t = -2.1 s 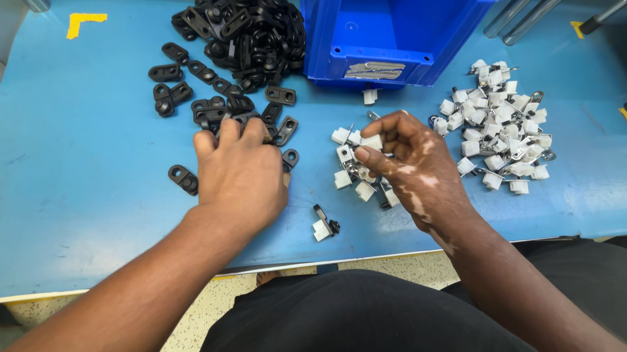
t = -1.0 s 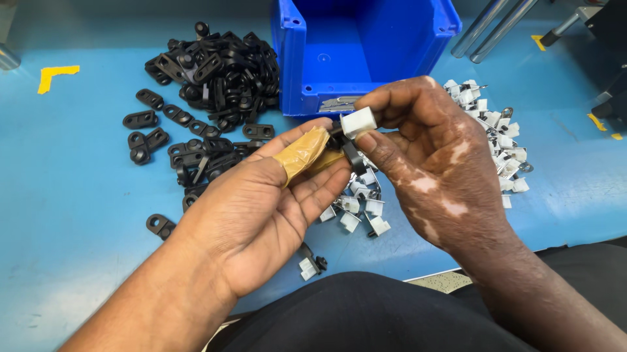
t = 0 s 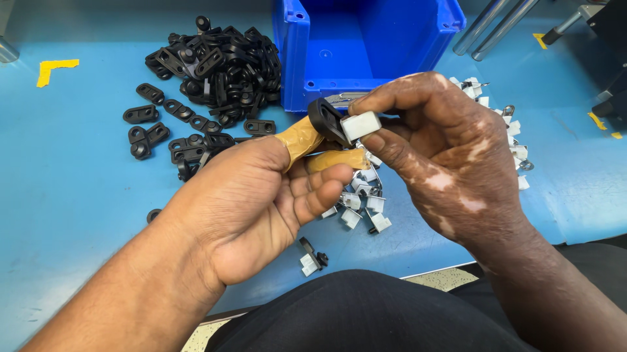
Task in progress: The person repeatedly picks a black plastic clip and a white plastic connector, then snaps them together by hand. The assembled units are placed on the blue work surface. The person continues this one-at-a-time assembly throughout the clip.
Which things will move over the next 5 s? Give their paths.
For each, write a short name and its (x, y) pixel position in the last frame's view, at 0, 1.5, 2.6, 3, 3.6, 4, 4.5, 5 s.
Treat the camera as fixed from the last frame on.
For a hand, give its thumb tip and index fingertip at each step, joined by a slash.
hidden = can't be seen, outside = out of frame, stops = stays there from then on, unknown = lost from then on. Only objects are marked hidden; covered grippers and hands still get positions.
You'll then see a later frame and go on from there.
white plastic connector: (361, 125) (406, 83) (418, 58) (432, 61) (420, 68) (411, 63) (474, 46) (445, 86)
black plastic clip: (330, 122) (377, 113) (404, 111) (398, 108) (395, 113) (378, 103) (426, 67) (391, 94)
left hand: (302, 146)/(337, 137) (361, 111)/(389, 55) (385, 96)/(412, 16) (364, 98)/(378, 36) (384, 71)/(390, 54) (350, 99)/(371, 38) (385, 61)/(406, 28) (365, 67)/(364, 35)
right hand: (368, 140)/(367, 108) (391, 106)/(418, 69) (410, 68)/(431, 38) (420, 86)/(436, 46) (395, 79)/(405, 43) (404, 101)/(435, 49) (440, 83)/(504, 30) (415, 94)/(436, 66)

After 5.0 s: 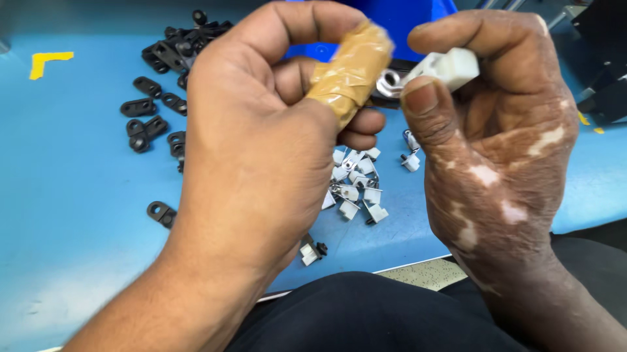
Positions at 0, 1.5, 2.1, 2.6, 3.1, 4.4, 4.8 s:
white plastic connector: (446, 70) (354, 187) (344, 244) (343, 251) stops
black plastic clip: (394, 80) (358, 155) (336, 231) (339, 240) stops
white plastic connector: hidden hidden hidden hidden (332, 142) (399, 70) (429, 77)
black plastic clip: hidden hidden (263, 210) (265, 146) (311, 157) (389, 102) (396, 114)
left hand: (369, 55)/(367, 25) (354, 156)/(358, 104) (266, 183)/(264, 162) (258, 136)/(264, 114) (282, 170)/(304, 153) (375, 103)/(388, 47) (383, 83)/(393, 60)
right hand: (417, 79)/(435, 55) (344, 207)/(382, 161) (334, 255)/(329, 227) (315, 189)/(307, 186) (334, 168)/(329, 134) (398, 90)/(390, 65) (402, 106)/(446, 59)

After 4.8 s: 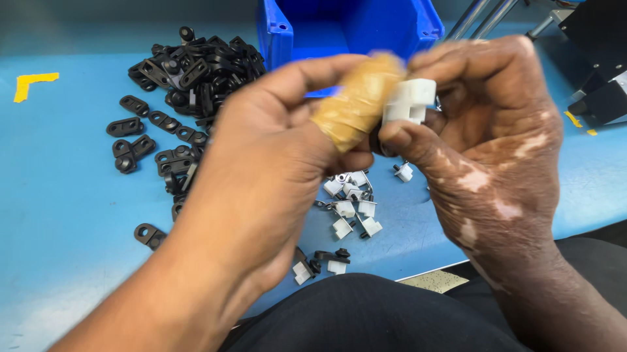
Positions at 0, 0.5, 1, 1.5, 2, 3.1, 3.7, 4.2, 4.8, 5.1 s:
white plastic connector: (409, 101) (422, 118) (434, 124) (395, 127) (362, 163) (292, 249) stops
black plastic clip: (379, 137) (385, 136) (377, 146) (353, 114) (372, 121) (296, 232) stops
white plastic connector: hidden hidden hidden hidden hidden hidden (314, 151) (327, 145) (357, 116) (359, 122)
black plastic clip: hidden hidden hidden hidden hidden (224, 208) (288, 176) (314, 160) (324, 163) (328, 137)
left hand: (366, 102)/(377, 77) (364, 127)/(374, 92) (363, 134)/(375, 93) (320, 129)/(324, 90) (344, 144)/(346, 93) (240, 218)/(218, 189) (265, 159)/(285, 163) (287, 151)/(304, 136) (297, 144)/(301, 115) (312, 110)/(306, 95)
right hand: (385, 129)/(428, 79) (404, 125)/(451, 100) (378, 135)/(407, 121) (365, 128)/(378, 104) (342, 181)/(380, 129) (305, 207)/(302, 183) (317, 170)/(324, 136) (333, 158)/(325, 129) (333, 162)/(369, 102) (341, 149)/(379, 85)

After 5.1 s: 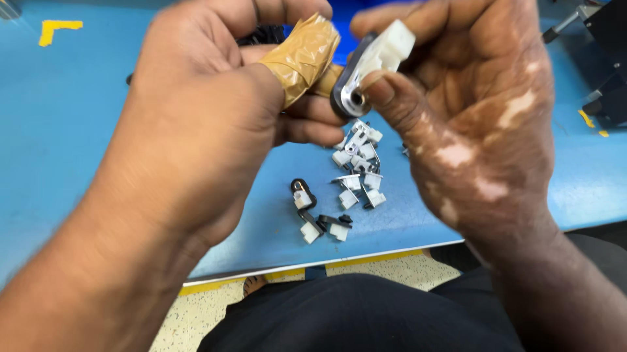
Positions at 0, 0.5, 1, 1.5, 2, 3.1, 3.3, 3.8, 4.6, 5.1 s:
white plastic connector: (386, 52) (397, 80) (386, 81) (358, 109) (380, 110) (249, 214) stops
black plastic clip: (351, 78) (352, 101) (342, 72) (346, 93) (382, 79) (262, 211) stops
white plastic connector: hidden hidden hidden hidden hidden (339, 118) (367, 113) (358, 111) (350, 96) (363, 71)
black plastic clip: hidden hidden hidden hidden hidden hidden (206, 179) (243, 125) (334, 121) (338, 90)
left hand: (338, 47)/(333, 37) (330, 82)/(322, 44) (310, 86)/(297, 45) (349, 52)/(344, 13) (335, 118)/(323, 55) (179, 193)/(184, 174) (182, 200)/(198, 173) (222, 126)/(231, 109) (310, 114)/(319, 99) (318, 92)/(328, 58)
right hand: (364, 82)/(407, 22) (365, 89)/(400, 65) (354, 101)/(359, 58) (339, 142)/(389, 92) (350, 136)/(399, 103) (331, 131)/(338, 113) (355, 125)/(361, 106) (361, 124)/(360, 105) (360, 116)/(355, 79) (361, 98)/(385, 48)

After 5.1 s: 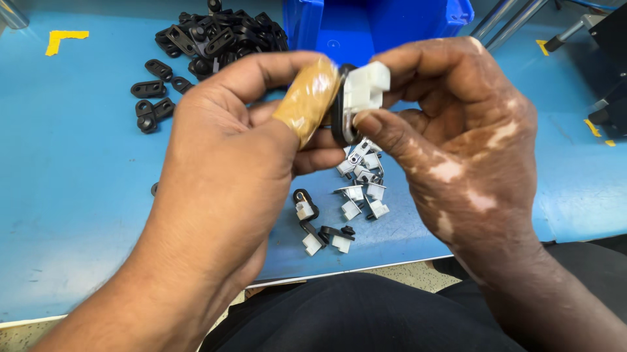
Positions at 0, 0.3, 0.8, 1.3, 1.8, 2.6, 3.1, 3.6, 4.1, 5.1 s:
white plastic connector: (365, 88) (383, 81) (425, 46) (437, 66) (368, 104) (374, 103) (357, 95) (278, 200) (294, 217) (294, 217)
black plastic clip: (341, 106) (343, 120) (376, 70) (387, 43) (380, 58) (369, 82) (304, 153) (272, 187) (283, 216) (283, 216)
black plastic clip: (216, 215) (216, 215) (216, 215) (216, 215) (216, 215) (216, 215) (216, 215) (216, 215) (217, 216) (341, 127)
left hand: (321, 107)/(331, 74) (336, 79)/(337, 50) (350, 61)/(345, 47) (370, 43)/(354, 0) (341, 90)/(340, 28) (322, 103)/(326, 71) (309, 78)/(318, 73) (179, 166)/(176, 145) (195, 239)/(227, 208) (318, 113)/(343, 107)
right hand: (363, 115)/(388, 66) (369, 112)/(421, 66) (396, 77)/(445, 49) (391, 78)/(412, 63) (340, 122)/(384, 74) (349, 134)/(407, 91) (338, 120)/(383, 74) (275, 227)/(276, 194) (373, 153)/(381, 140) (372, 115)/(377, 88)

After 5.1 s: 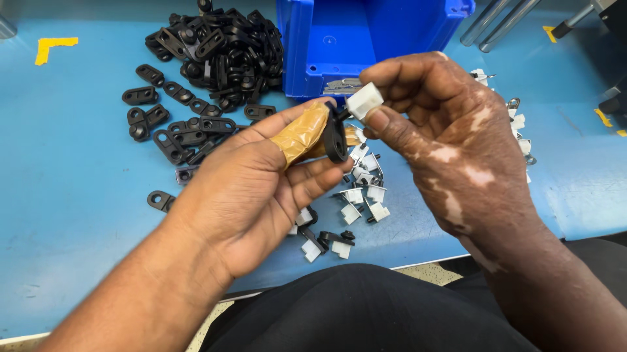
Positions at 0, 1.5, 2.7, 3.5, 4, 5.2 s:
white plastic connector: (363, 101) (429, 65) (381, 118) (362, 144) (347, 237) hidden
black plastic clip: (334, 134) (398, 77) (393, 73) (353, 127) (342, 225) hidden
left hand: (310, 118)/(337, 110) (384, 69)/(369, 41) (350, 118)/(346, 77) (320, 118)/(333, 112) (321, 277)/(319, 194) (154, 134)/(207, 130)
right hand: (366, 120)/(371, 90) (392, 73)/(464, 14) (361, 150)/(411, 106) (345, 177)/(385, 131) (348, 263)/(338, 208) (224, 199)/(175, 129)

